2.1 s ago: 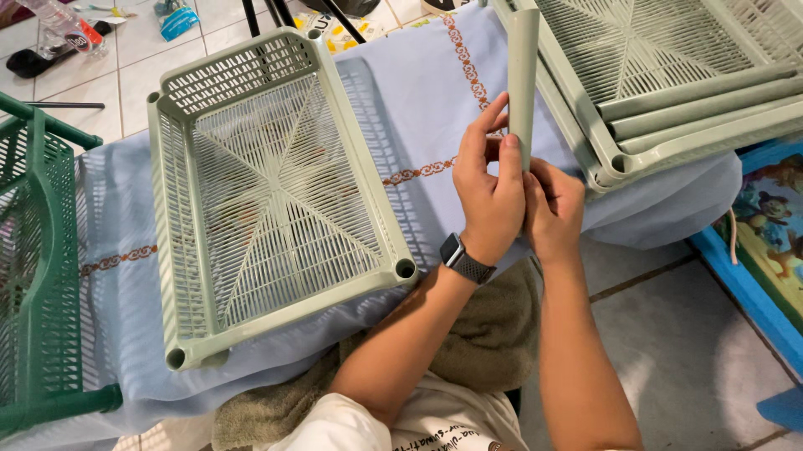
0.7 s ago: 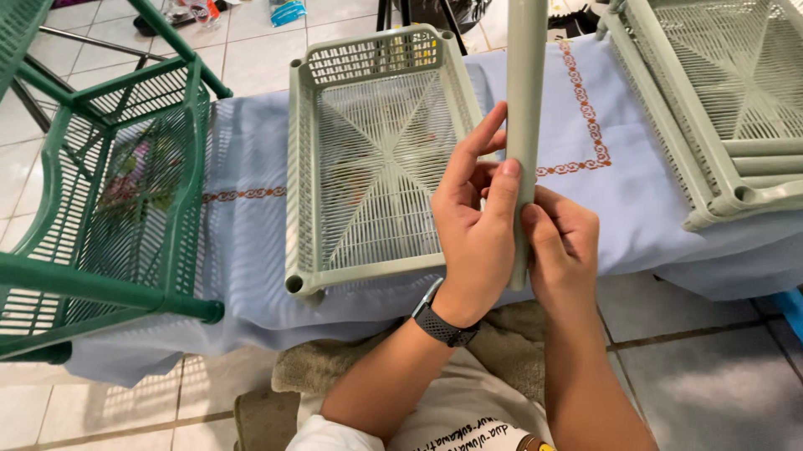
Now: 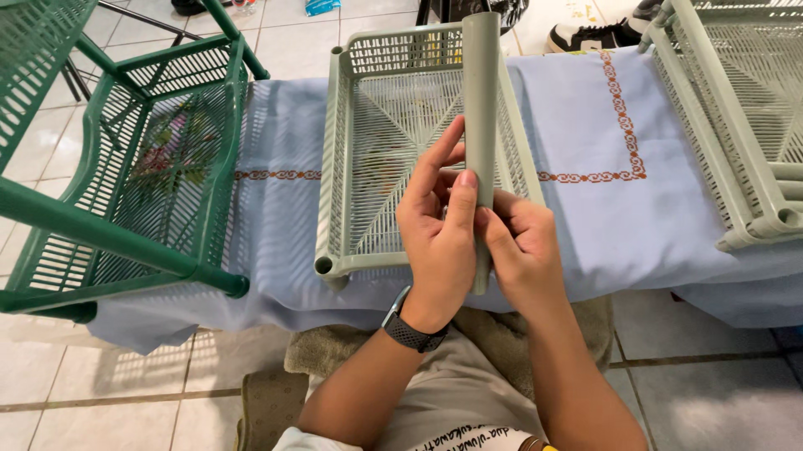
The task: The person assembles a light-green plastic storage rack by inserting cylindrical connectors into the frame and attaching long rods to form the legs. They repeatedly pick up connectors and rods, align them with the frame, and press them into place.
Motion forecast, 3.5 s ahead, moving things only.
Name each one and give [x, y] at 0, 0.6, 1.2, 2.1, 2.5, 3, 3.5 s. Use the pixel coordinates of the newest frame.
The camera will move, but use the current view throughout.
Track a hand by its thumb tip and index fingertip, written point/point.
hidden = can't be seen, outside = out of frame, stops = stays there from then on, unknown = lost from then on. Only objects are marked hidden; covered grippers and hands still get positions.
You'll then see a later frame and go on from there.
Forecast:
light-green plastic rod: [481, 150] [449, 155] [444, 157] [441, 156] [450, 149] [424, 53] [377, 4]
left hand: [471, 173]/[457, 122] [432, 177]/[422, 127] [421, 180]/[409, 134] [417, 184]/[405, 140] [430, 177]/[416, 116] [372, 45]/[366, 1] outside
right hand: [482, 210]/[461, 201] [436, 214]/[419, 203] [428, 214]/[414, 203] [423, 216]/[408, 196] [421, 212]/[409, 207] [394, 86]/[390, 60] [348, 20]/[353, 5]

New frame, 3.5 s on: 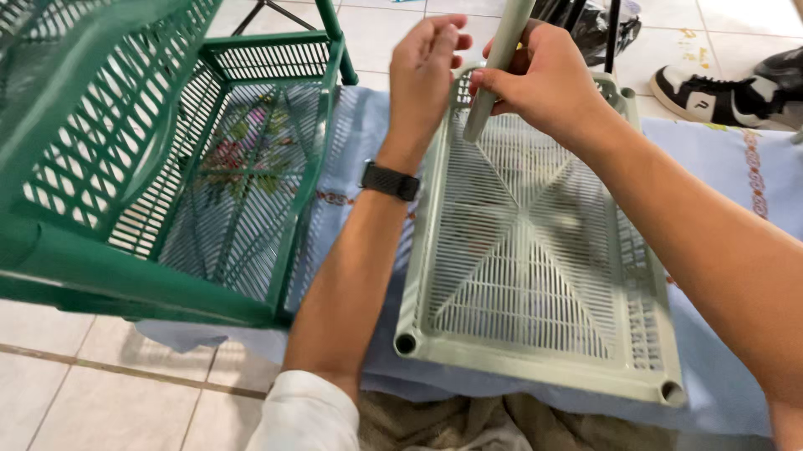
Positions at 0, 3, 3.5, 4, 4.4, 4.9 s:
light-green plastic rod: [502, 50] hidden [464, 80] stops
left hand: [451, 28]/[466, 20] [429, 55]/[470, 69] [435, 60]/[448, 67] [495, 83]/[477, 99] [552, 329]/[532, 267] [552, 387]/[548, 327]

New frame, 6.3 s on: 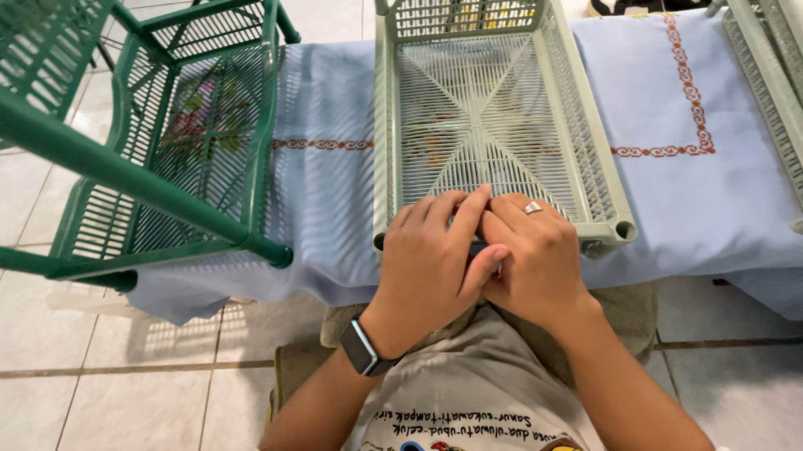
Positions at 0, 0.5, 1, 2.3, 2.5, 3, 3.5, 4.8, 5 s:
light-green plastic rod: hidden hidden outside outside outside outside outside [713, 146] [655, 129]
left hand: [507, 250]/[484, 186] [681, 274]/[637, 160] outside/[765, 123] outside outside outside [787, 121]/[796, 103] [614, 140]/[610, 121] [562, 118]/[559, 104]
right hand: [474, 250]/[482, 227] [602, 221]/[619, 175] [722, 196]/[745, 136] outside outside outside outside [755, 204]/[756, 162] [677, 189]/[661, 155]

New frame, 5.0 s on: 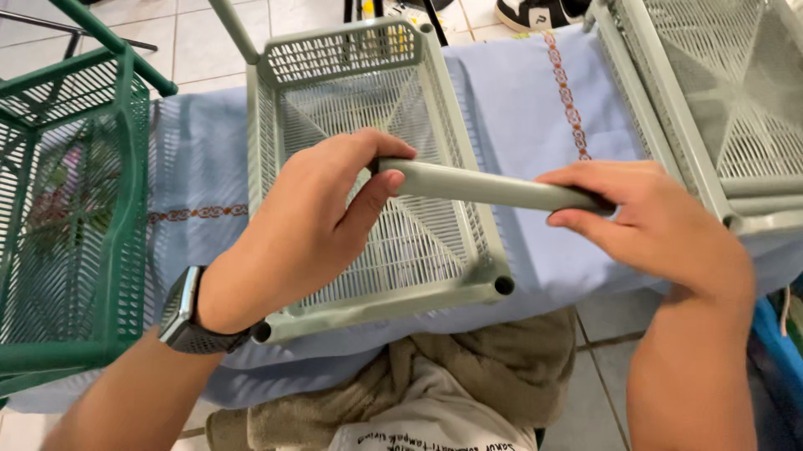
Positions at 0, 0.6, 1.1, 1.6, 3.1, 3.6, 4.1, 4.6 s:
light-green slotted basket tray: [366, 182] [366, 182] [366, 182] [366, 182] [340, 162] [306, 171] [226, 183] [253, 165]
light-green plastic rod: [492, 188] [375, 173] [331, 175] [340, 188] [485, 211] [543, 238] [457, 235] [457, 251]
left hand: [404, 181]/[406, 162] [317, 130]/[328, 116] [301, 171]/[256, 90] [292, 257]/[257, 212] [268, 308]/[231, 280] [266, 344]/[254, 318] [203, 349]/[183, 315] [231, 335]/[187, 291]
right hand: [554, 221]/[536, 187] [433, 222]/[444, 215] [385, 224]/[376, 212] [388, 225]/[369, 212] [480, 273]/[453, 243] [533, 280]/[492, 268] [456, 275]/[424, 259] [465, 291]/[428, 277]

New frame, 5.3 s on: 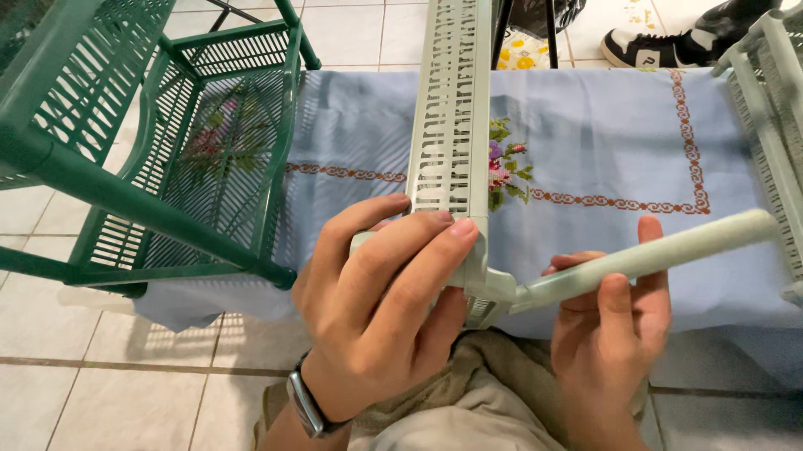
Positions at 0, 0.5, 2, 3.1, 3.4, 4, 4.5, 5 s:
light-green slotted basket tray: [452, 144] [446, 145] [455, 137] [469, 137] [471, 136] [481, 134] [487, 137] [485, 140]
light-green plastic rod: [642, 259] [656, 278] [647, 259] [668, 282] [676, 284] [677, 280] [683, 285] [684, 287]
left hand: [446, 271]/[464, 224] [441, 270]/[452, 227] [450, 277]/[464, 222] [499, 289]/[479, 245] [517, 295]/[496, 251] [509, 319]/[496, 255] [525, 335]/[510, 263] [525, 331]/[516, 273]
right hand: [617, 275]/[644, 228] [664, 274]/[617, 237] [625, 274]/[633, 235] [719, 285]/[717, 232] [725, 294]/[725, 231] [717, 285]/[726, 222] [713, 295]/[727, 231] [703, 327]/[707, 271]

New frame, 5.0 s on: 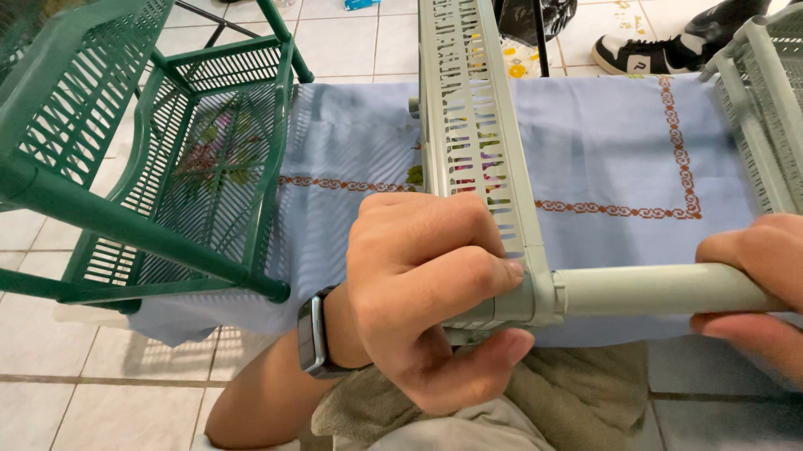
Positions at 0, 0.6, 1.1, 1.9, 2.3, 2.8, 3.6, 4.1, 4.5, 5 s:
light-green slotted basket tray: [474, 150] [460, 143] [457, 143] [448, 143] [462, 145] [452, 148] [454, 137] [459, 137] stops
light-green plastic rod: [675, 289] [664, 285] [654, 279] [648, 278] [668, 279] [658, 290] [653, 252] [647, 256] [635, 260] [645, 257]
left hand: [515, 337]/[504, 281] [512, 306]/[491, 282] [505, 288]/[484, 274] [499, 290]/[479, 273] [516, 296]/[492, 278] [504, 284]/[467, 306] [515, 269]/[492, 260] [504, 276]/[493, 251] [497, 280]/[486, 240] [452, 308]/[395, 222]
right hand: [695, 329]/[696, 274] [670, 305]/[700, 262] [655, 318]/[695, 258] [648, 322]/[676, 247] [680, 332]/[667, 263] [657, 330]/[694, 284] [646, 300]/[686, 249] [653, 271]/[675, 220] [644, 256]/[648, 207] [652, 255]/[643, 218]

